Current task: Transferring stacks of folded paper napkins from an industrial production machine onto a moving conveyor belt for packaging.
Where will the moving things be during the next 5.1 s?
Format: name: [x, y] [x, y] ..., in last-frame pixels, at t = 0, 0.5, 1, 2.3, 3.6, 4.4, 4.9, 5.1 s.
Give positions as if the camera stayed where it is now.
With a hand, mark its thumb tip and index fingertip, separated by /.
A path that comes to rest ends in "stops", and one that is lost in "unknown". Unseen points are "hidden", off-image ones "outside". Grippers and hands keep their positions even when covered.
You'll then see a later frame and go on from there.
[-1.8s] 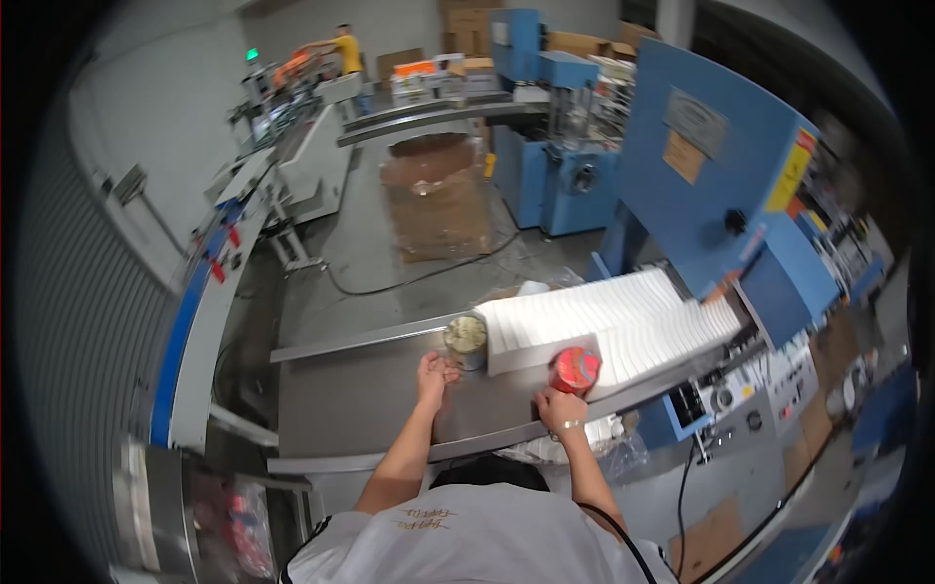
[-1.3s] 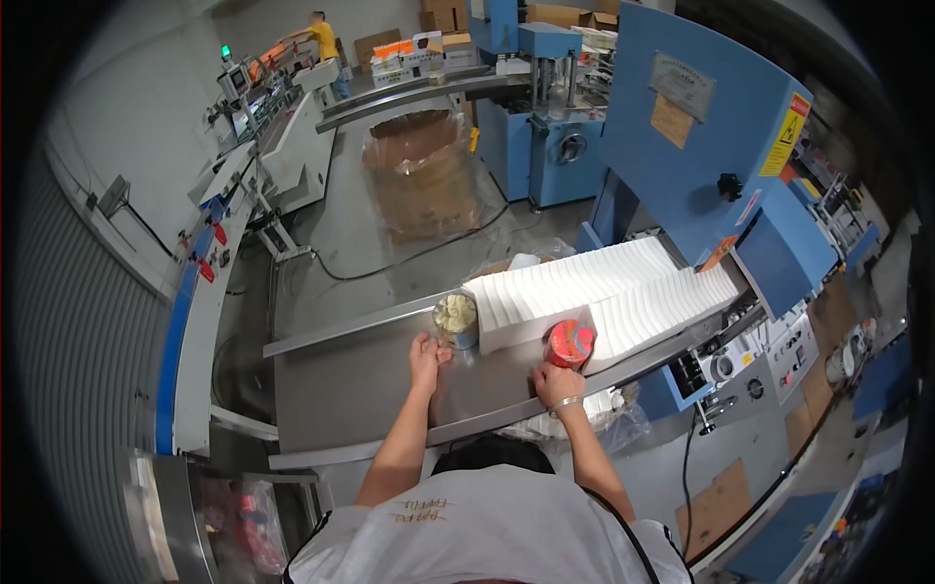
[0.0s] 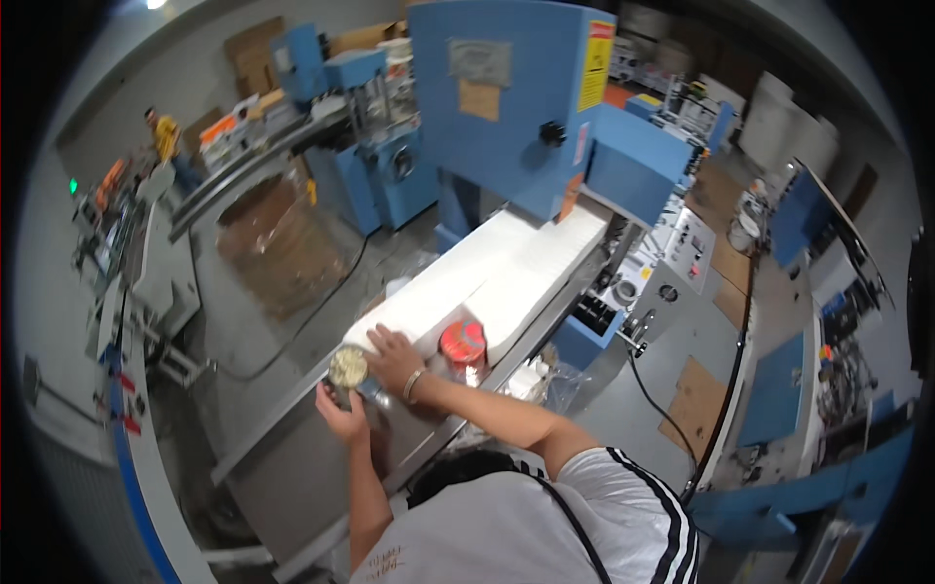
open tin can with pale filling: [348, 371] [361, 379] [386, 443] stops
long row of folded white napkins: [438, 289] [438, 289] [438, 289] [434, 297] [432, 296] [411, 316] [315, 416] [313, 421]
left hand: [353, 392]/[321, 381] [370, 394]/[341, 357] [356, 396]/[362, 397] [366, 328]/[344, 350] [366, 331]/[344, 351] [355, 351]/[342, 354] [250, 456]/[258, 451] [255, 458]/[253, 451]
right hand: [369, 371]/[363, 354] [375, 363]/[365, 345] [375, 377]/[362, 359] [499, 215]/[502, 214] [489, 229]/[505, 227] [468, 244]/[477, 239] [355, 350]/[375, 341] [359, 354]/[384, 347]

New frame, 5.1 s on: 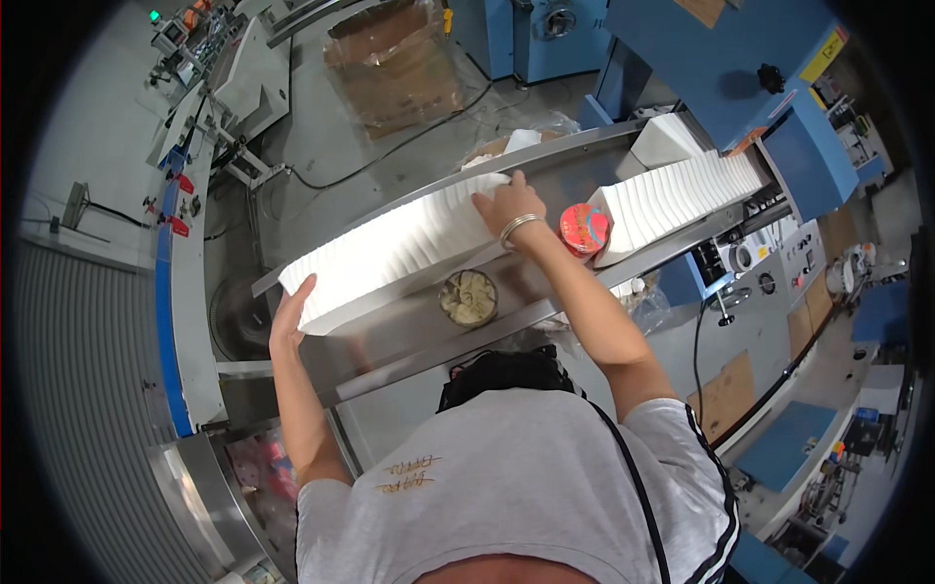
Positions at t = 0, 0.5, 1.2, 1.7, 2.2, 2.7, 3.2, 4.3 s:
open tin can with pale filling: [469, 298] [452, 290] [619, 132] [641, 155] [641, 155] [641, 155] [641, 155] hidden
long row of folded white napkins: [397, 251] [430, 234] [429, 234] [433, 240] [392, 267] [422, 268] [414, 272] [208, 446]
left hand: [313, 276]/[312, 267] [338, 261]/[325, 253] [332, 265]/[323, 260] [337, 270]/[330, 262] [306, 289]/[304, 279] [341, 295]/[336, 275] [346, 299]/[348, 294] [219, 500]/[219, 486]
right hand: [478, 195]/[505, 197] [442, 308]/[472, 267] [611, 141]/[632, 112] [525, 167]/[548, 166] [470, 217]/[483, 201] [513, 234]/[526, 230] [490, 268]/[497, 240] [219, 398]/[214, 371]

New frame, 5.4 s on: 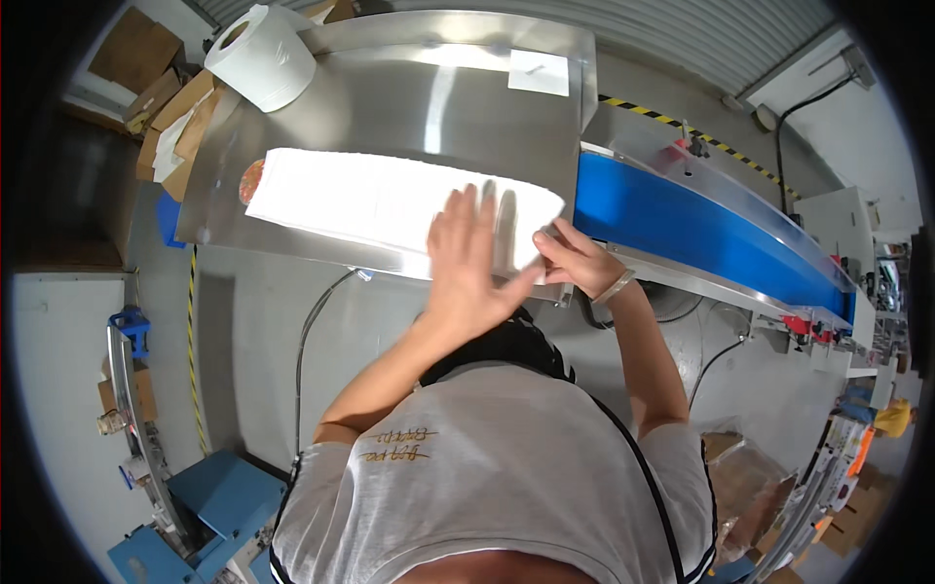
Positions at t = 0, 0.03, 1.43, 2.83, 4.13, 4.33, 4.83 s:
long row of folded white napkins: [402, 207] [403, 207] [407, 204] [381, 198] [376, 197] stops
small white napkin stack: hidden hidden [590, 226] [846, 304] [846, 304] [846, 304] hidden
small white napkin stack: hidden hidden hidden [509, 211] [752, 249] stops
small white napkin stack: hidden hidden hidden hidden [649, 204] [816, 281] [816, 281]
small white napkin stack: hidden hidden hidden hidden hidden [701, 228] [615, 202]
left hand: [499, 249]/[463, 189] [524, 253]/[494, 196] [511, 246]/[522, 224] [484, 238]/[495, 217] [459, 230]/[461, 209] [459, 234]/[468, 215] [445, 227]/[442, 202]
right hand: [542, 244]/[540, 238] [545, 236]/[536, 232] [558, 239]/[552, 200] [591, 213]/[599, 180] [643, 191]/[663, 193] [579, 212]/[589, 174] [614, 183]/[620, 196]

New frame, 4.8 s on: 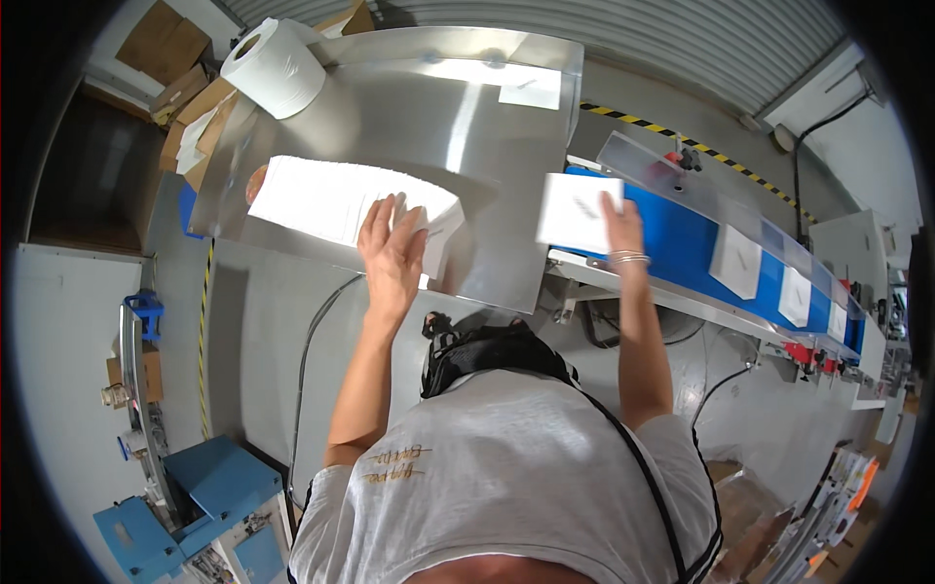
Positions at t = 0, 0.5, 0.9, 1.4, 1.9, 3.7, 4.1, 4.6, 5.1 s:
long row of folded white napkins: [354, 207] [346, 198] [344, 200] [333, 201] [329, 198] [319, 195] stops
small white napkin stack: [579, 212] [718, 248] [718, 248] [718, 248] [718, 248] hidden hidden hidden hidden
small white napkin stack: hidden [415, 213] [612, 214] [655, 219] [655, 219] [655, 219] hidden hidden hidden
small white napkin stack: hidden hidden hidden [389, 204] [727, 221] [727, 221] [727, 221] [727, 221] hidden
small white napkin stack: hidden hidden hidden hidden [369, 192] [631, 193] stops
small white napkin stack: hidden hidden hidden hidden hidden [178, 177] [380, 179] [599, 172] [599, 172]
small white napkin stack: hidden hidden hidden hidden hidden hidden hidden [228, 150] [542, 193]
left hand: [420, 235]/[417, 211] [430, 241]/[430, 216] [412, 233]/[413, 211] [406, 232]/[398, 202] [403, 232]/[409, 215] [385, 223]/[387, 203] [376, 217]/[370, 194] [374, 221]/[379, 204] [362, 218]/[361, 197]
right hand: [600, 196]/[609, 210] [469, 234]/[462, 198] [641, 213]/[666, 214] [480, 212]/[488, 194] [525, 216]/[538, 177] [575, 206]/[594, 183] [490, 197]/[502, 193] [490, 212]/[497, 174] [599, 194]/[607, 199]

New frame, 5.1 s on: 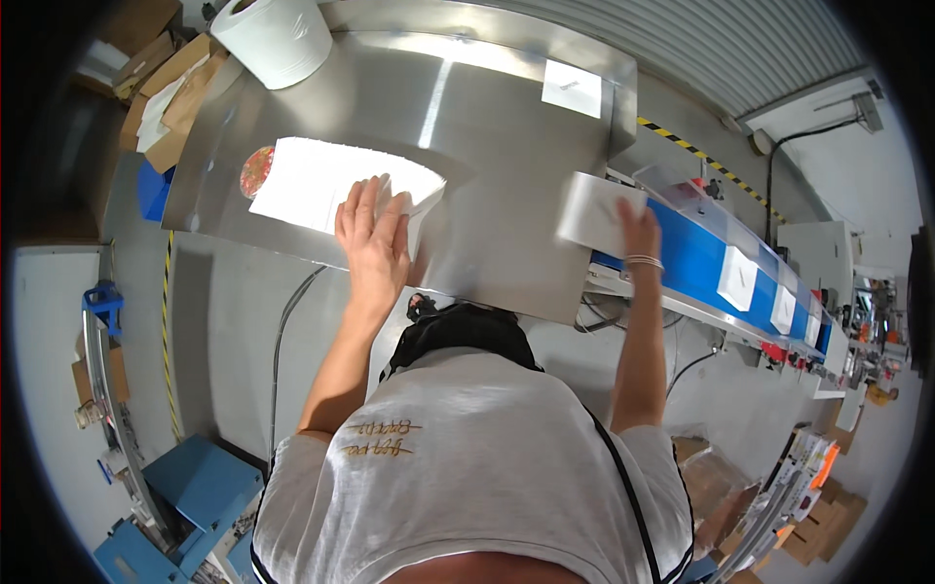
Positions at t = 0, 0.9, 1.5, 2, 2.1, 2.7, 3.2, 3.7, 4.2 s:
long row of folded white napkins: [345, 187] [336, 189] [331, 186] [324, 183] [325, 184] [324, 186] [319, 180] [322, 183] [313, 179]
small white napkin stack: [599, 213] [772, 299] [772, 299] [772, 299] [772, 299] [772, 299] hidden hidden hidden
small white napkin stack: hidden [608, 211] [698, 253] [698, 253] [698, 253] [698, 253] [698, 253] [698, 253] hidden
small white napkin stack: hidden hidden [434, 213] [660, 231] stops
small white napkin stack: hidden hidden hidden [384, 187] [388, 192] [625, 209] [705, 256] stops
small white napkin stack: hidden hidden hidden hidden hidden hidden [382, 199] [633, 219] [707, 261]
left hand: [400, 222]/[401, 198] [384, 216]/[386, 191] [385, 217]/[376, 184] [374, 219]/[380, 197] [377, 220]/[383, 197] [364, 211]/[367, 189] [366, 214]/[360, 182] [352, 208]/[357, 185] [351, 208]/[342, 179]
right hand: [623, 204]/[627, 208] [623, 205]/[641, 203] [467, 198]/[474, 185] [565, 202]/[589, 174] [476, 211]/[480, 172] [637, 209]/[664, 209] [417, 198]/[421, 175] [639, 207]/[668, 202] [426, 190]/[431, 178]

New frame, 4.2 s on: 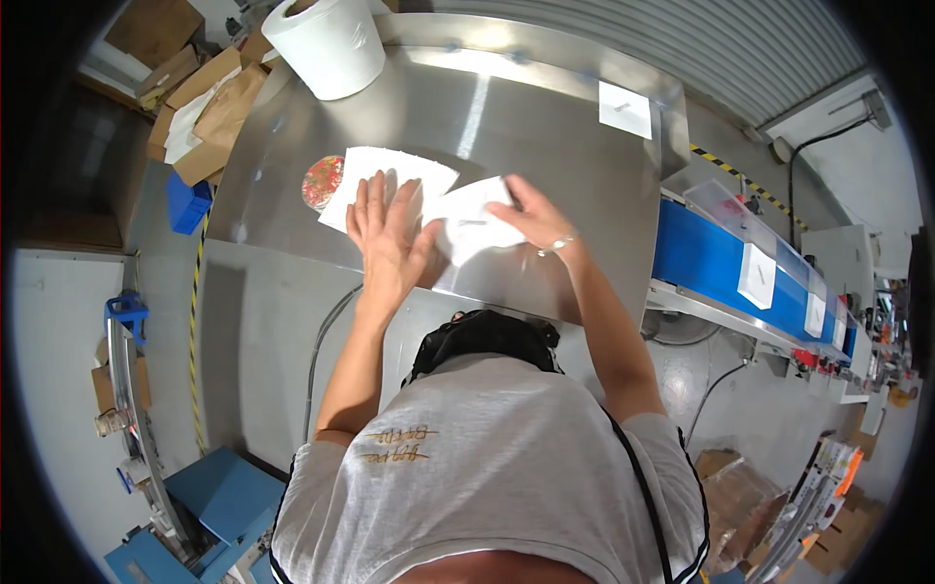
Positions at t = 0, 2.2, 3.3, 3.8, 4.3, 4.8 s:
long row of folded white napkins: [386, 190] [386, 189] [467, 202] [585, 241] [578, 226] [577, 236]
small white napkin stack: [475, 219] [825, 323] hidden hidden hidden hidden
small white napkin stack: hidden [629, 219] [823, 317] stops
small white napkin stack: hidden hidden [627, 234] [753, 272] stops
small white napkin stack: hidden hidden hidden hidden [585, 255] [727, 257]
left hand: [425, 222]/[418, 192] [383, 208]/[384, 184] [449, 219]/[439, 182] [569, 265]/[579, 240] [573, 267]/[581, 237] [552, 253]/[566, 229]
right hand: [497, 207]/[499, 195] [659, 230]/[644, 208] [642, 218]/[646, 221] [701, 256]/[718, 237] [600, 258]/[602, 228] [699, 243]/[723, 228]

